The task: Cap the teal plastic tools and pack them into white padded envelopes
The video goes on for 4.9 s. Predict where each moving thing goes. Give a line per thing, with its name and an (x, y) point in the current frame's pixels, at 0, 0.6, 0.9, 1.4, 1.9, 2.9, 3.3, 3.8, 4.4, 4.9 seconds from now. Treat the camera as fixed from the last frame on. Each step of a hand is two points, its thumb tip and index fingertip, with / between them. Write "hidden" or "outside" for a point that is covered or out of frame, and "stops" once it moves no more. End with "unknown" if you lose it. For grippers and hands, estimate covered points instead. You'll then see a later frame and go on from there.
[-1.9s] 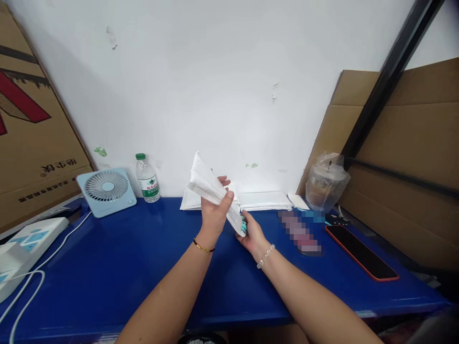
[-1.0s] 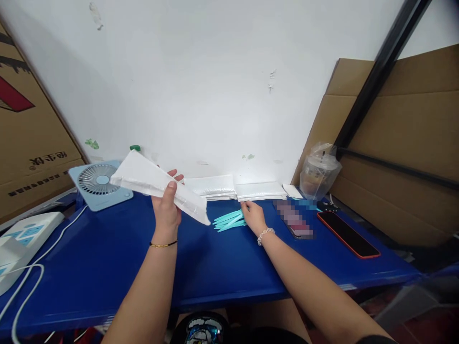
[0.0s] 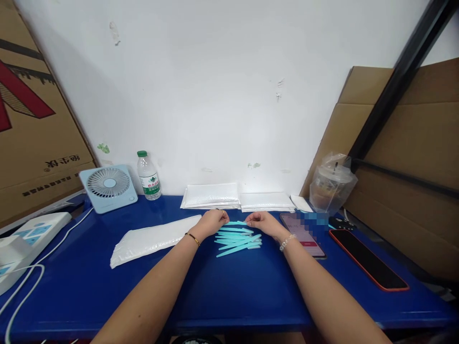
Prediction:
left hand: (226, 221)/(227, 224) (229, 229)/(226, 230) (228, 227)/(225, 224) (231, 230)/(227, 231) (240, 236)/(235, 233) (237, 235)/(232, 236) (236, 235)/(232, 230) (231, 228)/(228, 230) (237, 244)/(233, 242) (239, 242)/(236, 236)
right hand: (247, 225)/(246, 224) (249, 232)/(251, 232) (251, 225)/(253, 225) (250, 232)/(253, 230) (260, 243)/(261, 237) (253, 235)/(255, 232) (257, 239)/(260, 236) (259, 228)/(260, 230) (257, 242)/(259, 241) (257, 249)/(259, 245)

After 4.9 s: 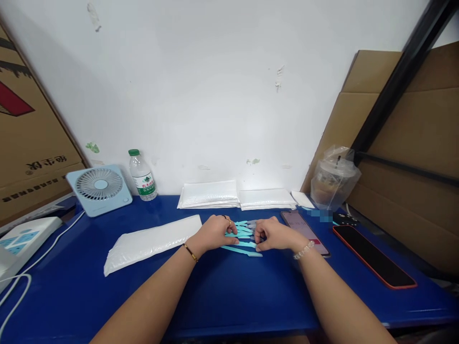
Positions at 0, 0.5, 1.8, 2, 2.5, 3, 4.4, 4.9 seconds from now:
teal plastic tool: (239, 251) (239, 251) (227, 214) (227, 214) (227, 214) (230, 215) (232, 256) (232, 256)
left hand: (239, 243)/(235, 236) (234, 236)/(231, 231) (224, 211)/(224, 220) (224, 211)/(224, 219) (224, 212)/(223, 220) (227, 213)/(226, 221) (228, 224)/(227, 231) (230, 226)/(229, 233)
right hand: (258, 249)/(260, 245) (257, 233)/(259, 232) (256, 209)/(254, 208) (253, 210)/(251, 209) (252, 212)/(250, 211) (250, 215)/(249, 214) (260, 227)/(258, 231) (257, 230)/(255, 234)

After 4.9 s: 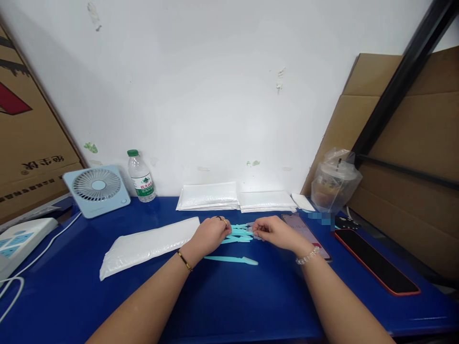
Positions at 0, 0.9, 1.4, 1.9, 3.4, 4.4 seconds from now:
teal plastic tool: (236, 228) (237, 257) stops
teal plastic tool: hidden hidden (237, 242) (239, 248) (240, 253) (240, 253)
left hand: (230, 229)/(229, 236) (226, 243)/(224, 244) (228, 243)/(225, 244) (231, 248)/(227, 248) (229, 233)/(229, 229) (222, 220)/(221, 223)
right hand: (258, 233)/(256, 237) (263, 242)/(264, 242) (257, 246)/(258, 246) (255, 250)/(256, 250) (263, 229)/(259, 229) (259, 213)/(258, 212)

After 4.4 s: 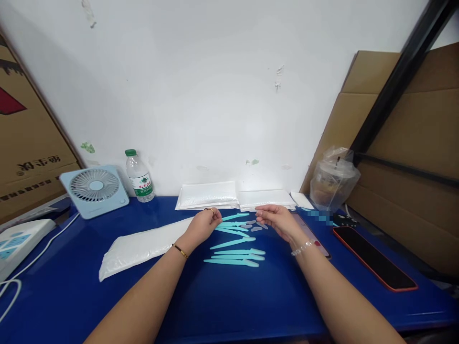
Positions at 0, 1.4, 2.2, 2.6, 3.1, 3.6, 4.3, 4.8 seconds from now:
left hand: (221, 219)/(220, 222) (229, 238)/(225, 239) (222, 227)/(221, 228) (223, 227)/(221, 227) (225, 227)/(226, 222) (222, 226)/(222, 226) (224, 216)/(222, 225) (226, 219)/(224, 230)
right hand: (258, 212)/(257, 211) (256, 222)/(254, 222) (253, 227)/(253, 230) (253, 225)/(251, 228) (266, 219)/(265, 221) (265, 224)/(263, 225) (260, 212)/(256, 211) (254, 216)/(249, 216)

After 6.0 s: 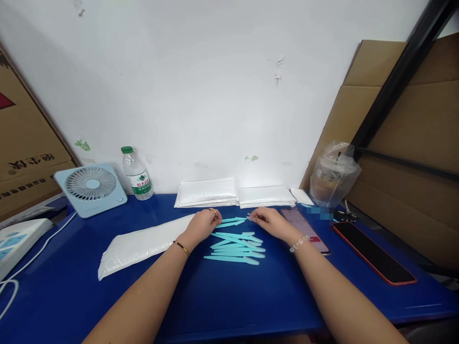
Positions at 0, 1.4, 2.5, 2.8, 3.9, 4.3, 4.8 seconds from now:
white padded envelope: (146, 245) (146, 245) (146, 245) (146, 245) (162, 230) (175, 212) (207, 222)
bunch of teal plastic tools: (236, 247) (236, 247) (238, 243) (242, 238) (272, 208) (274, 207) (296, 277)
left hand: (220, 220)/(220, 223) (222, 221)/(223, 225) (231, 249)/(232, 242) (235, 243)/(236, 236) (191, 224)/(197, 202) (154, 180)/(172, 180) (196, 197)/(206, 197)
right hand: (255, 218)/(251, 220) (251, 220)/(248, 221) (248, 249)/(241, 242) (251, 243)/(243, 234) (256, 204)/(252, 202) (258, 204)/(256, 214) (261, 255)/(241, 248)

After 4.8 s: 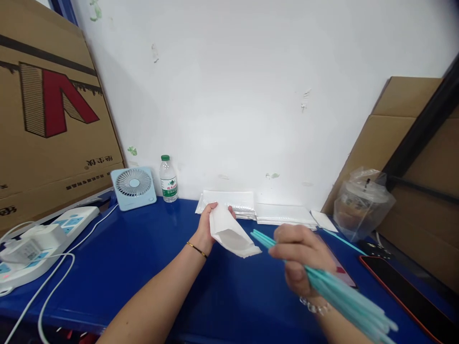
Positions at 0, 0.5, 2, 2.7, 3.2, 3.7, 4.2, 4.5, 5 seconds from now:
white padded envelope: (229, 229) hidden (217, 210) (227, 196) (231, 196) stops
bunch of teal plastic tools: (323, 282) (260, 207) hidden hidden hidden hidden hidden hidden hidden
right hand: (288, 261)/(269, 254) (233, 215)/(234, 215) (233, 216)/(230, 207) (250, 193)/(250, 198) (379, 248)/(374, 241) (458, 315)/(439, 290) (455, 321)/(433, 294) (444, 315)/(423, 285) (426, 302)/(404, 275)

